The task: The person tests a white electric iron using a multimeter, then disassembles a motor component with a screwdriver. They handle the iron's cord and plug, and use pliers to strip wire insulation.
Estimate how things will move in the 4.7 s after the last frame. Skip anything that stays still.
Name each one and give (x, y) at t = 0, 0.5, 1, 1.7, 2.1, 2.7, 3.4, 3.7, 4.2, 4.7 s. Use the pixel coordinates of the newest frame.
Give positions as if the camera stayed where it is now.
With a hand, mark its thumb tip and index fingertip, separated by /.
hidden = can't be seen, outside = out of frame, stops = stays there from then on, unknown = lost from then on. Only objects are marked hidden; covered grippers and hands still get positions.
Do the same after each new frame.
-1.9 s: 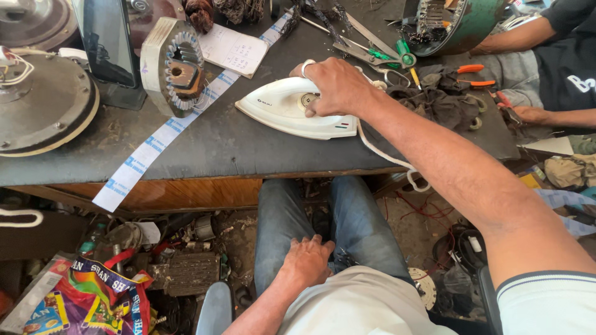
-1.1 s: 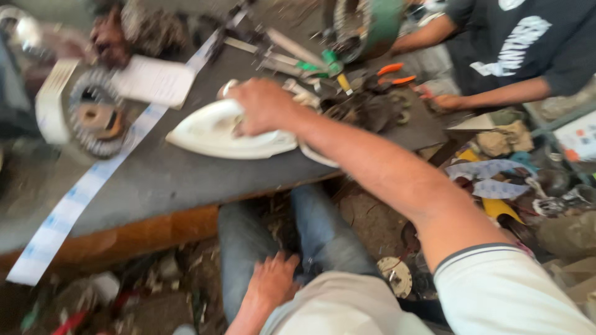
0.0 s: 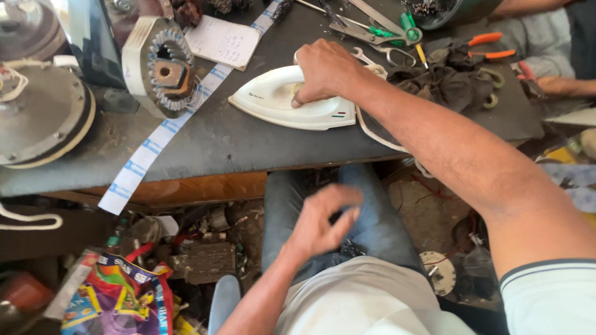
left hand: (356, 213)/(357, 200) (375, 131)/(373, 126) (373, 125)/(369, 120) (372, 125)/(366, 121) (373, 123)/(367, 120) (327, 106)/(324, 85) (284, 100)/(289, 65) (286, 97)/(286, 62) (279, 97)/(291, 61) (281, 100)/(288, 58)
right hand: (299, 106)/(307, 74) (311, 103)/(308, 79) (308, 99)/(310, 84) (307, 101)/(309, 85) (305, 101)/(310, 82) (339, 70)/(333, 58) (327, 146)/(299, 124) (326, 143)/(298, 119) stops

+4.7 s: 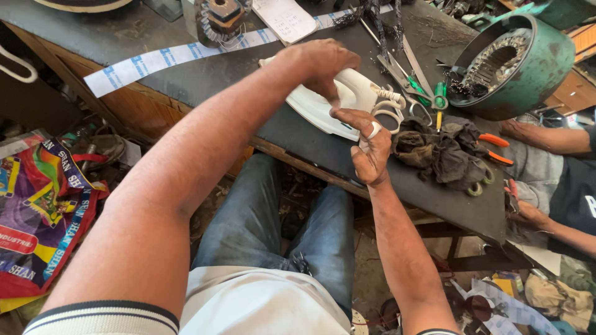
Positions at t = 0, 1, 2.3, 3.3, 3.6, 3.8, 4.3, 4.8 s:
left hand: (326, 102)/(351, 71) (322, 99)/(358, 71) (326, 98)/(357, 67) (280, 136)/(275, 108) (263, 149)/(263, 127) (262, 148)/(260, 129) (270, 146)/(262, 130) (263, 155)/(260, 131)
right hand: (355, 151)/(341, 114) (357, 150)/(342, 112) (357, 151)/(346, 116) (414, 200)/(481, 146) (492, 152)/(531, 146) (472, 176)/(477, 167) (473, 177)/(473, 169) (461, 163)/(463, 153)

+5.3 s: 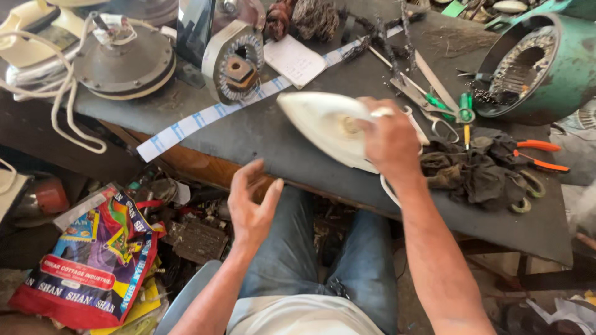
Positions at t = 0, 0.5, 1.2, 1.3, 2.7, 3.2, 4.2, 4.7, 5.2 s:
white electric iron: (345, 128) (372, 125) (390, 123) (392, 121) (396, 119) (397, 122) (359, 129) (370, 134) (370, 114)
left hand: (277, 184)/(261, 161) (258, 138)/(283, 127) (304, 128)/(302, 118) (318, 127)/(315, 113) (346, 105)/(377, 100) (357, 82)/(390, 87) (276, 97)/(307, 81) (326, 150)/(305, 113) (413, 126)/(407, 108)
right hand: (354, 120)/(361, 98) (402, 125)/(411, 107) (415, 129)/(427, 113) (415, 128)/(428, 113) (421, 130)/(426, 115) (421, 131)/(427, 114) (384, 125)/(391, 104) (397, 169)/(403, 154) (430, 308)/(388, 308)

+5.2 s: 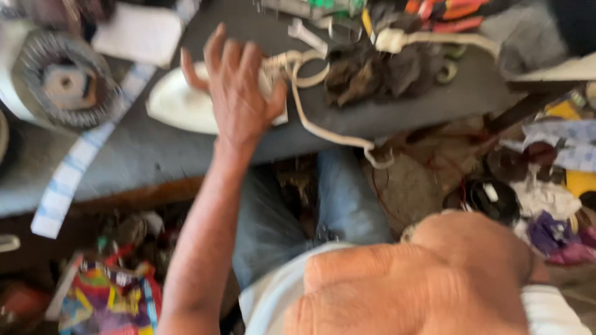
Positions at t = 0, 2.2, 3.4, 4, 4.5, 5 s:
white electric iron: (210, 98) (247, 97) (208, 79) (221, 88) (237, 108) (239, 105)
green-handled screwdriver with yellow shaft: (363, 17) hidden (364, 134) (331, 135) (318, 164) (307, 160)
left hand: (281, 73)/(262, 56) (258, 70)/(249, 48) (160, 10)/(177, 27) (191, 21)/(202, 35) (240, 66)/(241, 75) (245, 63)/(245, 74)

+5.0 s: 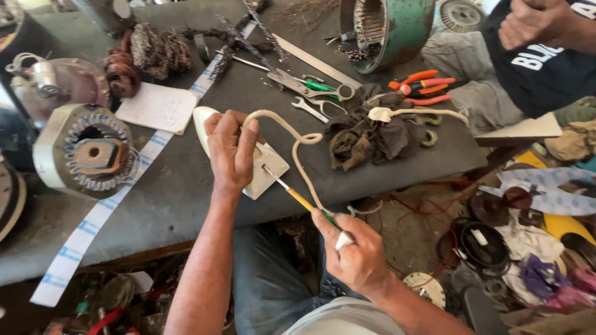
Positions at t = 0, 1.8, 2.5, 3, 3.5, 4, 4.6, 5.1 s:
white electric iron: (247, 156) (248, 153) (232, 131) (229, 168) (186, 167) stops
green-handled screwdriver with yellow shaft: (312, 208) hidden (296, 181) (274, 214) (252, 247) (305, 187) (307, 181) (306, 182)
dark cloth rag: (374, 132) (499, 98) hidden hidden (339, 129) stops
red-handled pliers: (419, 93) (419, 93) (419, 93) (419, 93) (419, 93) (419, 93) (381, 115) (432, 127)
left hand: (255, 121)/(254, 130) (260, 122)/(256, 128) (235, 158)/(220, 129) (175, 326)/(169, 295) (255, 290)/(263, 279) (301, 213)/(308, 200) (302, 206)/(309, 193) (302, 207)/(309, 196)
right hand: (327, 228)/(320, 209) (534, 15)/(574, 3) (279, 172)/(282, 174) (173, 175)/(179, 164) (421, 132)/(422, 128) (404, 94)/(392, 71) (412, 123)/(386, 81) (436, 128)/(441, 111)

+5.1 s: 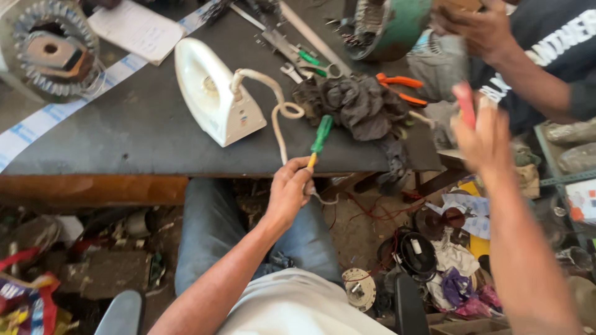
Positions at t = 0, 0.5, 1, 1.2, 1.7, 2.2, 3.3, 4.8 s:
green-handled screwdriver with yellow shaft: (318, 146) (324, 152) (329, 147) (328, 146) (324, 145) (328, 148) (320, 133) (325, 138)
red-handled pliers: (465, 100) (366, 176) (351, 185) (364, 196) (326, 171) (334, 175) (342, 205) (363, 186)
left hand: (309, 168)/(316, 161) (319, 171)/(319, 167) (318, 173)/(315, 172) (317, 172)/(314, 172) (318, 174)/(313, 171) (316, 173)/(310, 176) (309, 170)/(303, 171) (303, 174)/(298, 177)
right hand: (446, 120)/(451, 108) (364, 201)/(367, 188) (360, 197)/(363, 181) (359, 201)/(362, 193) (351, 199)/(355, 185) (354, 204)/(357, 198) (338, 192)/(342, 179) (335, 187)/(350, 177)

